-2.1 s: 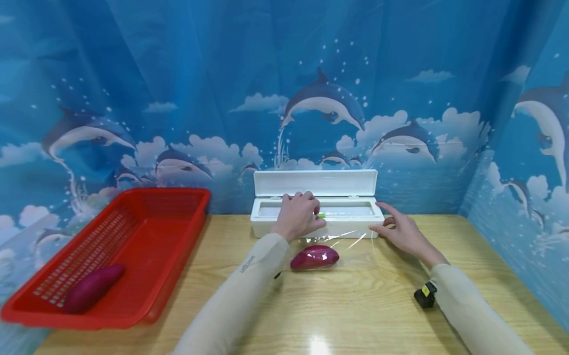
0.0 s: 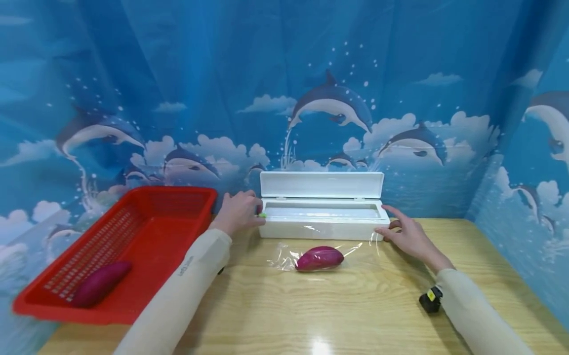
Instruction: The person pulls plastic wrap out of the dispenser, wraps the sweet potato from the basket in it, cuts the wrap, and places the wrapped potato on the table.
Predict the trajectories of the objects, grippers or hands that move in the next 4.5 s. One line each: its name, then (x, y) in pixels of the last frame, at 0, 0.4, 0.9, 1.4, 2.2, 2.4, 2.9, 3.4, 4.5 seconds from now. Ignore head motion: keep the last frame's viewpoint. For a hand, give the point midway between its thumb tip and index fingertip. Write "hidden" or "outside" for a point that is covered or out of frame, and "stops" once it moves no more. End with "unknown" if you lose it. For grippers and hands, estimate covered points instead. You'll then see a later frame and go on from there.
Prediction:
clear plastic wrap sheet: (322, 249) (322, 249) (322, 249) (326, 252) (345, 259) (348, 258) (346, 259) (341, 252) (322, 263)
left hand: (260, 219) (279, 216) (290, 223) (289, 223) (326, 256) (329, 257) (323, 255) (323, 257) (312, 264)
right hand: (378, 215) (378, 217) (378, 227) (366, 238) (376, 246) (378, 251) (384, 277) (361, 257) (336, 253)

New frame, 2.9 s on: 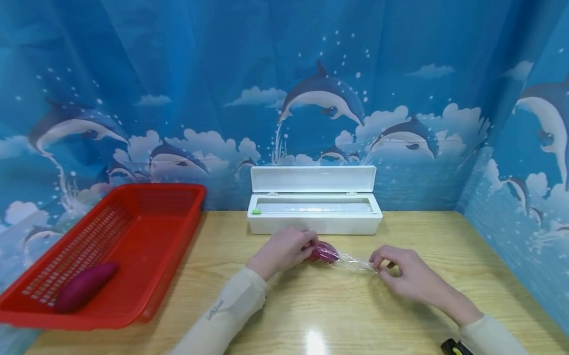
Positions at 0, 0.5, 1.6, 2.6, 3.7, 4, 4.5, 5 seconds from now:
purple sweet potato: (321, 251) (319, 250) (316, 261) (318, 269) (317, 269) (316, 266) (317, 264) (322, 259)
clear plastic wrap sheet: (339, 258) (333, 251) (315, 261) (316, 267) (316, 268) (316, 265) (317, 264) (322, 259)
left hand: (315, 251) (315, 253) (305, 261) (305, 256) (310, 258) (309, 262) (307, 263) (306, 248)
right hand: (376, 272) (353, 252) (329, 249) (324, 270) (319, 267) (320, 261) (322, 267) (330, 264)

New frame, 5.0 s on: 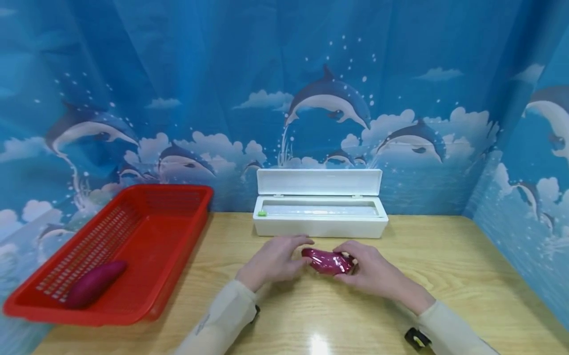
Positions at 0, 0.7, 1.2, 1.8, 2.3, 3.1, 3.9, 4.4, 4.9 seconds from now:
purple sweet potato: (327, 261) (400, 241) (438, 236) (445, 239) (444, 239) (444, 240) (447, 239) stops
clear plastic wrap sheet: (327, 261) (400, 241) (438, 236) (445, 239) (444, 239) (445, 243) (447, 241) stops
left hand: (311, 251) (304, 228) (303, 229) (305, 230) (306, 229) (305, 231) (296, 211) (291, 208) (273, 204)
right hand: (335, 266) (405, 247) (439, 242) (449, 242) (448, 246) (457, 232) (383, 212) (365, 207) (365, 200)

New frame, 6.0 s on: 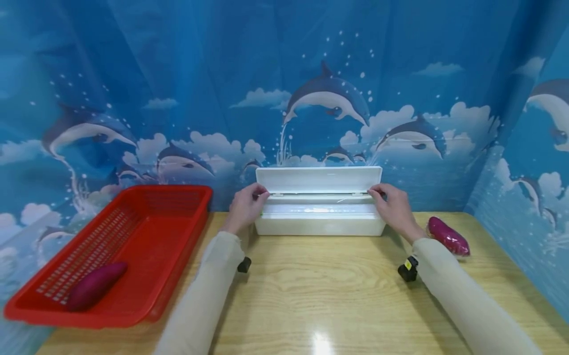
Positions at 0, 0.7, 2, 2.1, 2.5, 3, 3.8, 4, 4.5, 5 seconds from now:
clear plastic wrap sheet: (319, 201) (320, 196) (321, 190) (321, 189) (319, 184) (320, 181) (320, 175) (321, 174) (320, 171) (321, 168)
left hand: (267, 193) (266, 182) (262, 170) (262, 168) (259, 163) (258, 159) (257, 147) (257, 144) (255, 138) (254, 134)
right hand: (369, 191) (373, 181) (378, 166) (379, 164) (379, 157) (380, 150) (385, 140) (386, 138) (388, 131) (390, 126)

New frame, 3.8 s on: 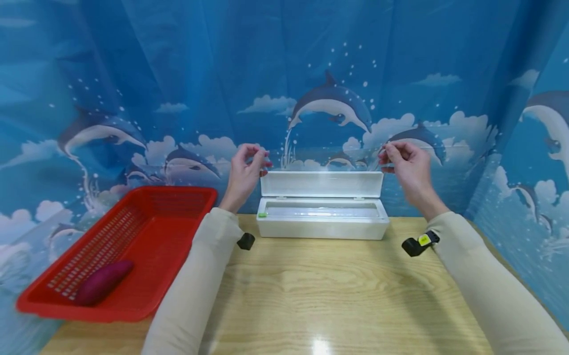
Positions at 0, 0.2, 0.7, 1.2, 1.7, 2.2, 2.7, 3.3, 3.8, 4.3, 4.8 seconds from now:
clear plastic wrap sheet: (324, 178) (324, 177) (323, 174) (324, 171) (325, 170) (326, 177) (327, 196) (326, 218) (324, 237) (317, 250) (319, 252)
left hand: (263, 150) (263, 148) (262, 142) (261, 138) (260, 135) (259, 153) (259, 179) (258, 214) (265, 241) (263, 259) (266, 273)
right hand: (386, 145) (387, 143) (389, 137) (391, 132) (395, 130) (402, 148) (407, 178) (410, 213) (387, 252) (362, 297) (375, 301)

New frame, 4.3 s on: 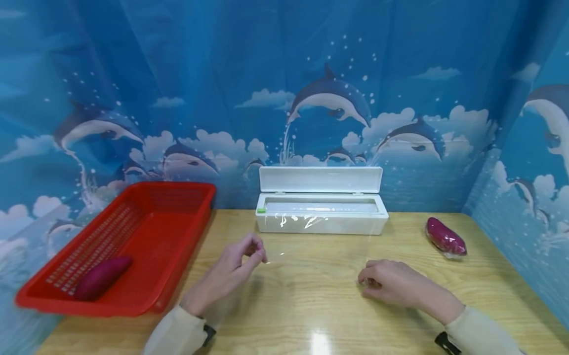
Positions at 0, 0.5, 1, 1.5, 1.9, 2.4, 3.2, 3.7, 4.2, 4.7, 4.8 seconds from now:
clear plastic wrap sheet: (316, 246) (318, 247) (320, 249) (324, 254) stops
left hand: (262, 254) (265, 268) (266, 281) (265, 292) (272, 292) (270, 299) (270, 300) (269, 297) (271, 296) (262, 299) (262, 299)
right hand: (361, 291) (373, 295) (373, 294) (386, 300) (376, 295) (374, 291) (384, 298) (386, 305) (384, 301) (386, 313) (387, 310)

